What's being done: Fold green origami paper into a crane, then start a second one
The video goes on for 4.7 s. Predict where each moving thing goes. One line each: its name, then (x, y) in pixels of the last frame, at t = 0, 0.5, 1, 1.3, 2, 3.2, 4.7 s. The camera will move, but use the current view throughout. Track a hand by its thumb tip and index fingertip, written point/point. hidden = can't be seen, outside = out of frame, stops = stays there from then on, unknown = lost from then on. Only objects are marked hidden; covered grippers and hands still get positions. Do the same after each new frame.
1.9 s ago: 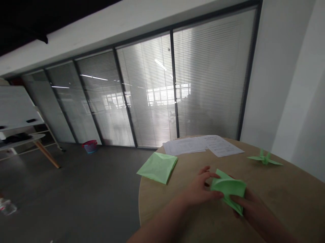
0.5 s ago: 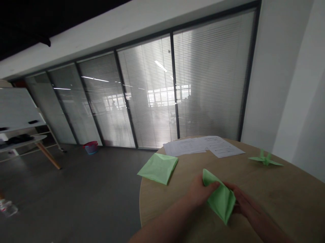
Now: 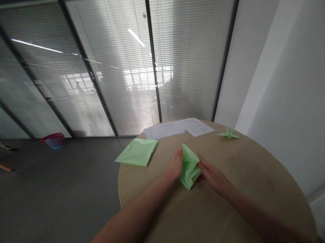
partly folded green origami paper: (189, 167) (189, 167) (189, 169) (191, 166) (192, 162) (192, 160) (193, 169)
left hand: (180, 148)/(187, 154) (177, 148)/(186, 157) (179, 147)/(179, 149) (181, 155)/(186, 157) (189, 154)/(186, 149) (184, 151)/(182, 155) (185, 159)/(187, 158)
right hand: (197, 162)/(192, 166) (191, 173)/(188, 159) (192, 176)/(187, 163) (196, 175)/(189, 161) (199, 164)/(194, 155) (199, 167)/(196, 157) (200, 173)/(192, 155)

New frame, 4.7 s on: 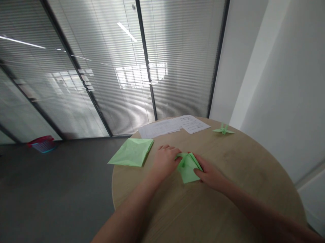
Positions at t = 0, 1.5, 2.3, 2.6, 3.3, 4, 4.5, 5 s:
partly folded green origami paper: (189, 167) (189, 169) (188, 159) (189, 164) (190, 171) (190, 180) (194, 169) (195, 162)
left hand: (180, 158)/(182, 157) (179, 156)/(178, 157) (184, 152)/(183, 147) (184, 155)/(184, 146) (186, 154)/(188, 151) (190, 162)/(187, 164) (195, 167)/(193, 166) (195, 167)/(195, 163)
right hand: (196, 171)/(187, 154) (193, 172)/(186, 158) (194, 164)/(192, 150) (196, 156)/(196, 160) (192, 162)/(190, 155) (189, 169)/(188, 170) (194, 159)/(193, 160) (198, 156)/(195, 156)

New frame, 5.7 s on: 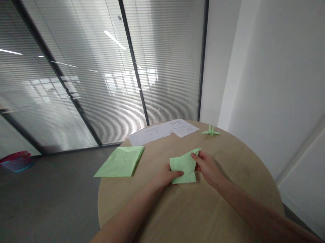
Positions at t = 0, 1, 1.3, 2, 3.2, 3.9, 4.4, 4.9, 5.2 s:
partly folded green origami paper: (184, 167) (188, 198) (188, 199) (187, 199) (182, 172) (182, 165) stops
left hand: (185, 174)/(185, 168) (178, 170)/(180, 167) (179, 165)/(180, 165) (178, 163)/(177, 169) (179, 170)/(182, 169) (178, 162)/(179, 160) (179, 162)/(179, 159) (181, 163)/(182, 162) (181, 162)/(181, 162)
right hand: (191, 155)/(188, 155) (180, 186)/(180, 187) (181, 186)/(181, 188) (181, 186)/(180, 187) (185, 167)/(181, 165) (189, 161)/(190, 149) (189, 161)/(190, 160) (191, 158)/(194, 160) (188, 163)/(190, 162)

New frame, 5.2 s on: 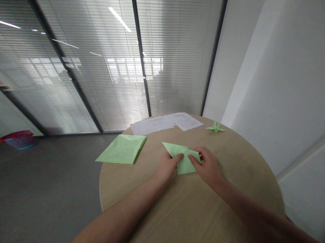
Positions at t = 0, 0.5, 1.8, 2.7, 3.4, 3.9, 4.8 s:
partly folded green origami paper: (184, 159) (183, 159) (182, 155) (182, 156) (178, 154) (176, 152) (183, 163)
left hand: (183, 155)/(183, 154) (184, 156)/(185, 155) (185, 154)/(185, 155) (184, 154)/(185, 157) (181, 152)/(181, 156) (178, 149)/(179, 152) unknown
right hand: (191, 156)/(193, 156) (189, 158)/(189, 158) (187, 158)/(187, 156) (189, 156)/(193, 165) (185, 162)/(188, 164) (186, 169)/(184, 156) (187, 158)/(186, 161)

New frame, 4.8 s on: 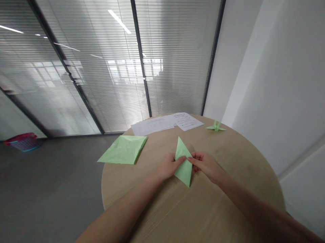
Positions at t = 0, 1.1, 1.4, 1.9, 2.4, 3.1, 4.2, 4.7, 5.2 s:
partly folded green origami paper: (183, 162) (189, 159) (190, 159) (188, 159) (188, 158) (190, 157) (189, 157) (194, 151) (198, 147)
right hand: (187, 158)/(187, 160) (188, 156)/(188, 154) (189, 156)/(190, 155) (187, 158)/(186, 158) (187, 157)/(186, 158) (188, 156)/(187, 158) (186, 159)/(185, 161) (192, 152)/(191, 154) (196, 147)/(194, 148)

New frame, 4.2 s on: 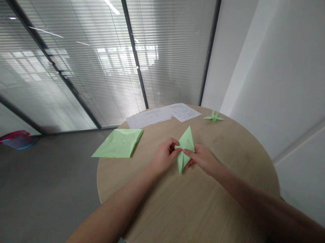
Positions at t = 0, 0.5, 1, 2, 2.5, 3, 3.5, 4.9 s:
partly folded green origami paper: (185, 148) (190, 142) (194, 138) (187, 146) (193, 169) (186, 165) (182, 168) (183, 168)
left hand: (180, 149)/(179, 147) (187, 157)/(183, 158) (185, 154)/(182, 144) (166, 145)/(173, 134) (180, 175)/(188, 175) (180, 180)/(181, 178) (174, 182)/(184, 177) (174, 186)/(185, 172)
right hand: (182, 151)/(182, 152) (188, 144)/(187, 145) (193, 138)/(191, 139) (189, 145)/(189, 145) (188, 164)/(182, 157) (198, 183)/(192, 176) (186, 171)/(189, 174) (190, 169)/(190, 166)

